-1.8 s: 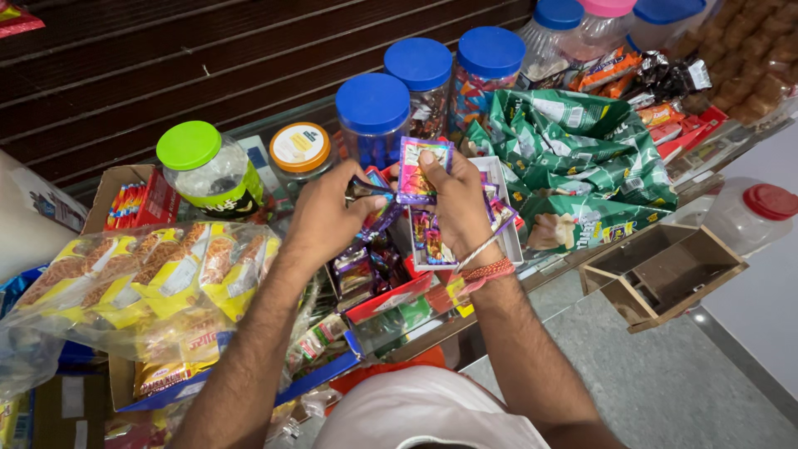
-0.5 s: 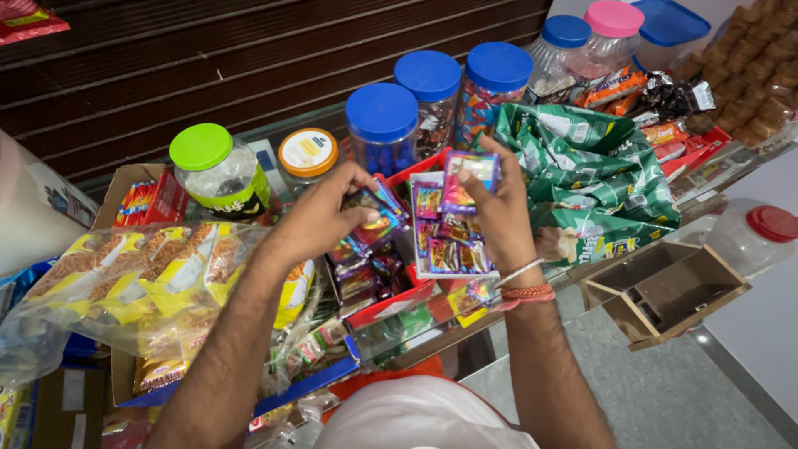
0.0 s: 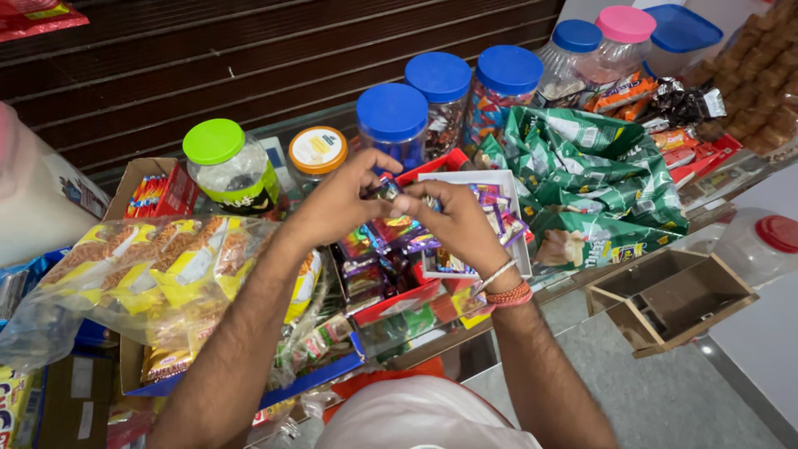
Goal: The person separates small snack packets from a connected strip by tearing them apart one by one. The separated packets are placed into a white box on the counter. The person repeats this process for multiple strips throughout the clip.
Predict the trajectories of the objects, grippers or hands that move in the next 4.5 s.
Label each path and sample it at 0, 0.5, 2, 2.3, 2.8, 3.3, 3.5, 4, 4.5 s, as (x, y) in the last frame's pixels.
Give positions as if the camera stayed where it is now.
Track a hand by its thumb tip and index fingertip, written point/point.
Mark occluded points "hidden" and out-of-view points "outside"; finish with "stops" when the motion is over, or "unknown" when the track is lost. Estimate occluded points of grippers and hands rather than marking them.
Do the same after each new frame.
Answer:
strip of purple rainbow snack packets: (389, 218) (406, 139) (337, 14) (350, 102) (396, 105) (393, 88) (364, 68) (339, 70) (354, 92)
loose purple rainbow snack packets: (430, 206) (466, 159) (525, 132) (501, 103) (459, 115) (481, 9) (451, 106) hidden hidden
left hand: (396, 212)/(396, 172) (380, 163)/(380, 152) outside outside outside (408, 28)/(407, 9) outside outside (253, 13)/outside
right hand: (403, 202)/(403, 203) (447, 107)/(449, 120) (513, 98)/(512, 109) (481, 50)/(489, 43) (415, 15)/(434, 12) outside (431, 52)/(437, 78) (404, 138)/(396, 143) (435, 134)/(426, 139)

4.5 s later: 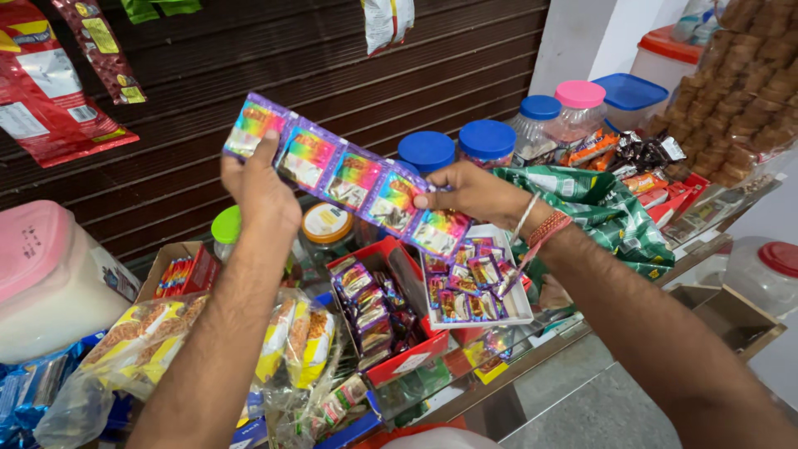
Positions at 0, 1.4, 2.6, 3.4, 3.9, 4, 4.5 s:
strip of purple rainbow snack packets: (349, 177) (388, 233) (377, 250) (383, 255) (380, 262) (378, 261) (374, 257)
left hand: (270, 129)/(249, 120) (426, 227)/(408, 209) (422, 217)/(416, 227) (420, 226)/(412, 224) (416, 239)/(414, 233) (412, 236)/(408, 234) (406, 230)/(404, 224)
right hand: (418, 202)/(411, 208) (436, 206)/(446, 200) (424, 218)/(435, 214) (426, 224)/(426, 210) (421, 232)/(420, 219) (420, 231)/(421, 219) (413, 226)/(417, 217)

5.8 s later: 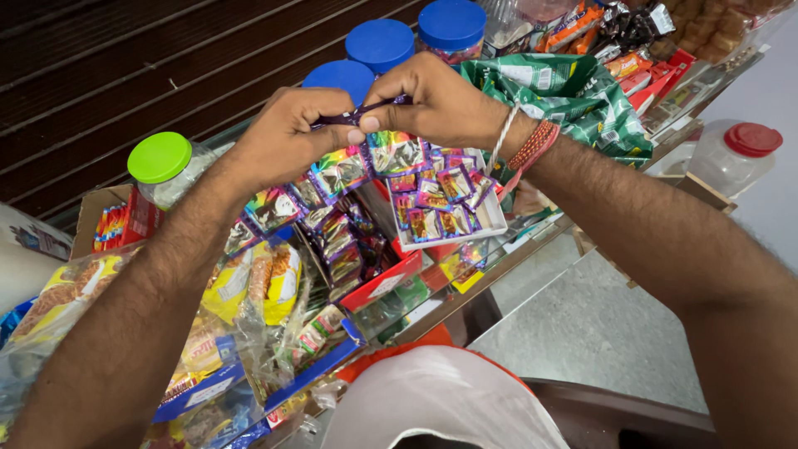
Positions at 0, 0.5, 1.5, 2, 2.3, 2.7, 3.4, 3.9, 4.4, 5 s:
strip of purple rainbow snack packets: (322, 178) (321, 177) (325, 168) (325, 160) (324, 160) (318, 160) (318, 174) (323, 160) (327, 151) (317, 157)
loose purple rainbow snack packets: hidden hidden hidden hidden hidden hidden (407, 89) (416, 77) (428, 70) (420, 79)
left hand: (359, 138)/(341, 136) (360, 134)/(340, 136) (367, 134)/(370, 131) (363, 122)/(360, 117) (364, 118)/(357, 117) (357, 112)/(361, 100) (359, 155)/(364, 111) (361, 146)/(369, 99) (365, 133)/(374, 101) (360, 141)/(370, 106)
right hand: (364, 128)/(365, 125) (366, 125)/(364, 125) (375, 119)/(379, 108) (377, 102)/(374, 108) (377, 98)/(373, 104) (375, 92)/(376, 99) (390, 102)/(387, 85) (401, 94)/(404, 90) (417, 74)/(406, 70) (412, 91)/(405, 82)

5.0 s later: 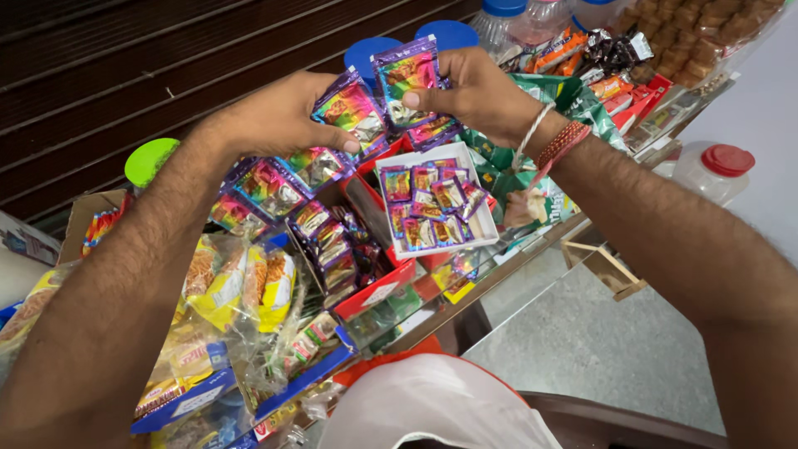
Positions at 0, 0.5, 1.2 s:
left hand: (356, 149)/(366, 117) (353, 151)/(361, 118) (344, 145)/(349, 111)
right hand: (406, 104)/(399, 94) (403, 106)/(398, 99) (406, 99)/(399, 76)

